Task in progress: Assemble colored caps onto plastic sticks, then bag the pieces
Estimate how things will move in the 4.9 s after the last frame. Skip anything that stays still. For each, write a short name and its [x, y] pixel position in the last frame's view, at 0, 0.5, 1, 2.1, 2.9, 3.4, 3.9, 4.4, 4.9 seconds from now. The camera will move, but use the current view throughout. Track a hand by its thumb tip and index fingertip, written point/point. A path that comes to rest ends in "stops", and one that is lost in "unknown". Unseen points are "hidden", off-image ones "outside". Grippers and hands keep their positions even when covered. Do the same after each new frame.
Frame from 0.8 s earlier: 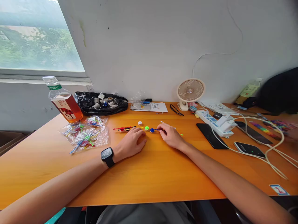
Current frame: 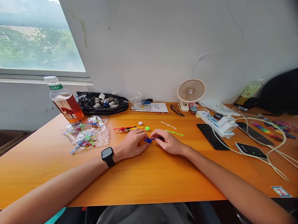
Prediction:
blue plastic cap: [149, 141] [149, 143] [150, 146] hidden [150, 149] [150, 148] [148, 150] stops
blue plastic stick: [152, 139] [147, 142] [146, 145] [145, 147] [145, 147] [151, 147] [149, 150] stops
left hand: [149, 144]/[150, 141] [151, 145]/[151, 143] [151, 148]/[151, 147] [150, 148]/[149, 150] [149, 148]/[149, 151] [150, 147]/[150, 147] [143, 133]/[147, 133] [144, 134]/[148, 135] [145, 135]/[148, 136]
right hand: [156, 139]/[151, 140] [150, 142]/[151, 141] [150, 146]/[151, 142] [149, 146]/[150, 143] [150, 148]/[150, 144] [151, 140]/[151, 141] [154, 133]/[152, 141] [168, 124]/[168, 124] [168, 126]/[168, 128]

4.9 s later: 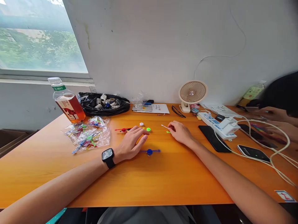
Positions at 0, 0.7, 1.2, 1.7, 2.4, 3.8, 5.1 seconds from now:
white plastic stick: [166, 128] [159, 123] [160, 127] [156, 129] [154, 131] [141, 128] [149, 126]
left hand: [146, 136]/[150, 137] [147, 136]/[150, 140] [142, 131]/[142, 131] [141, 133]/[140, 131] [143, 133]/[143, 132] [49, 123]/[69, 114] [131, 122]/[132, 115]
right hand: [169, 128]/[169, 129] [163, 130]/[154, 125] [162, 129]/[158, 129] [161, 130]/[157, 131] [159, 132]/[155, 132] [155, 130]/[147, 128] [155, 126]/[155, 128]

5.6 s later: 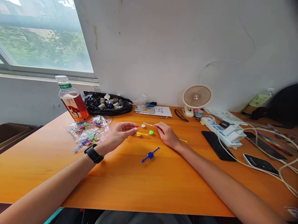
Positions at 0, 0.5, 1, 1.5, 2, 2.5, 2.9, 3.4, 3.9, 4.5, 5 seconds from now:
blue plastic cap: [150, 156] [150, 156] [150, 156] [150, 156] [150, 156] [150, 156] [150, 156] [150, 156] [150, 156] [152, 154] [138, 133]
blue plastic stick: [150, 155] [150, 155] [150, 155] [150, 155] [150, 155] [150, 155] [150, 155] [150, 155] [150, 155] [155, 152] [138, 133]
white plastic cap: [143, 126] [143, 126] [143, 126] [143, 126] [143, 126] [155, 130] [163, 143] [165, 149] stops
white plastic stick: [150, 125] [150, 126] [150, 126] [151, 126] [151, 126] [162, 127] [164, 136] [164, 142] stops
yellow stick with cap: [139, 134] [139, 134] [139, 134] [139, 134] [139, 134] [139, 134] [139, 134] [139, 134] [139, 134] [139, 134] [139, 127]
red stick with cap: [125, 131] [125, 131] [125, 131] [125, 131] [125, 131] [125, 131] [125, 131] [125, 131] [125, 131] [125, 131] [119, 130]
left hand: [139, 130]/[138, 127] [138, 131]/[137, 127] [140, 135]/[138, 131] [143, 142]/[138, 137] [142, 137]/[134, 135] [142, 141]/[133, 136] [143, 137]/[131, 135] [140, 134]/[133, 130] [142, 141]/[136, 134] [156, 173]/[161, 164] [142, 145]/[145, 134]
right hand: [158, 128]/[153, 127] [159, 129]/[153, 129] [159, 129]/[153, 129] [159, 129]/[153, 128] [160, 129]/[153, 128] [170, 125]/[165, 126] [168, 128]/[166, 132] [164, 134]/[163, 138] [163, 134]/[161, 138] [163, 134]/[161, 138] [166, 139]/[161, 140]

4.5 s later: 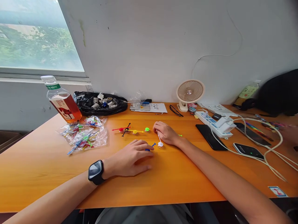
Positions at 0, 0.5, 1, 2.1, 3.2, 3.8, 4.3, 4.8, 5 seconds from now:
blue plastic cap: [148, 150] [133, 131] [135, 132] [136, 130] stops
blue plastic stick: [150, 148] [133, 130] [135, 132] stops
white plastic cap: [161, 144] [160, 144] [158, 144] [148, 144] [149, 146] stops
white plastic stick: [159, 137] [159, 138] [158, 138] [152, 140] [150, 141] [148, 141] [147, 145] stops
yellow stick with cap: [135, 132] [133, 125] [133, 124] [136, 126] stops
red stick with cap: [121, 129] [114, 129] hidden [126, 130] stops
left hand: [151, 167]/[157, 158] [138, 142]/[140, 131] [136, 136]/[138, 129] [150, 146]/[150, 146] [152, 149]/[151, 142] [151, 150]/[152, 136] [151, 148]/[151, 146] [151, 148]/[152, 149] [151, 147]/[151, 150]
right hand: [158, 130]/[156, 134] [161, 134]/[156, 136] [159, 147]/[156, 144] [154, 143]/[149, 142] [154, 143]/[151, 144] [155, 143]/[146, 142] [153, 146]/[149, 147] [153, 148]/[153, 152] [153, 148]/[153, 152]

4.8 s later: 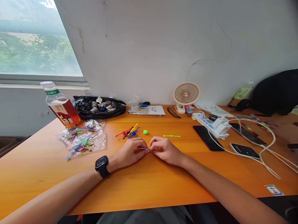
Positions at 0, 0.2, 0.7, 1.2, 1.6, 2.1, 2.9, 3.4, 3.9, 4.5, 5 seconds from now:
green plastic stick: [172, 136] [172, 136] [172, 136] [172, 136] [172, 136] [172, 136] [162, 134] [158, 132] [158, 132] [154, 128] [150, 130]
left hand: [149, 150]/[150, 152] [149, 150]/[149, 152] [147, 151]/[149, 154] [145, 152]/[150, 153] [142, 141]/[143, 139] [142, 140]/[144, 139] [133, 134]/[136, 131] [134, 134]/[134, 132] [135, 135]/[135, 130] [135, 135]/[137, 130] [135, 135]/[138, 130]
right hand: [151, 150]/[150, 154] [151, 150]/[151, 155] [152, 151]/[150, 154] [150, 152]/[150, 153] [153, 140]/[153, 141] [165, 129]/[165, 131] [167, 135]/[167, 136] [162, 133]/[161, 135] [162, 132]/[156, 131] [161, 131]/[156, 128] [160, 135]/[153, 135]

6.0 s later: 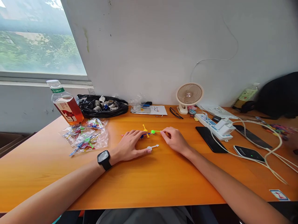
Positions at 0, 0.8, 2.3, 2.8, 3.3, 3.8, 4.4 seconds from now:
white plastic cap: [149, 149] [147, 139] [147, 133] stops
white plastic stick: [152, 147] [149, 139] [147, 133] stops
green plastic cap: [153, 132] [160, 145] [144, 146] [145, 146] [147, 148] stops
green plastic stick: [157, 131] [164, 142] [152, 144] [152, 143] [151, 146] stops
left hand: [151, 151]/[150, 134] [147, 146]/[144, 148] [143, 149]/[151, 142] [146, 149]/[151, 143] [149, 151]/[149, 148] [150, 152]/[149, 150] [150, 152]/[150, 151]
right hand: [161, 131]/[162, 137] [162, 131]/[174, 138] [154, 146]/[156, 149] [155, 142]/[153, 144] [151, 146]/[152, 146] [149, 147]/[151, 147] [149, 147]/[151, 145]

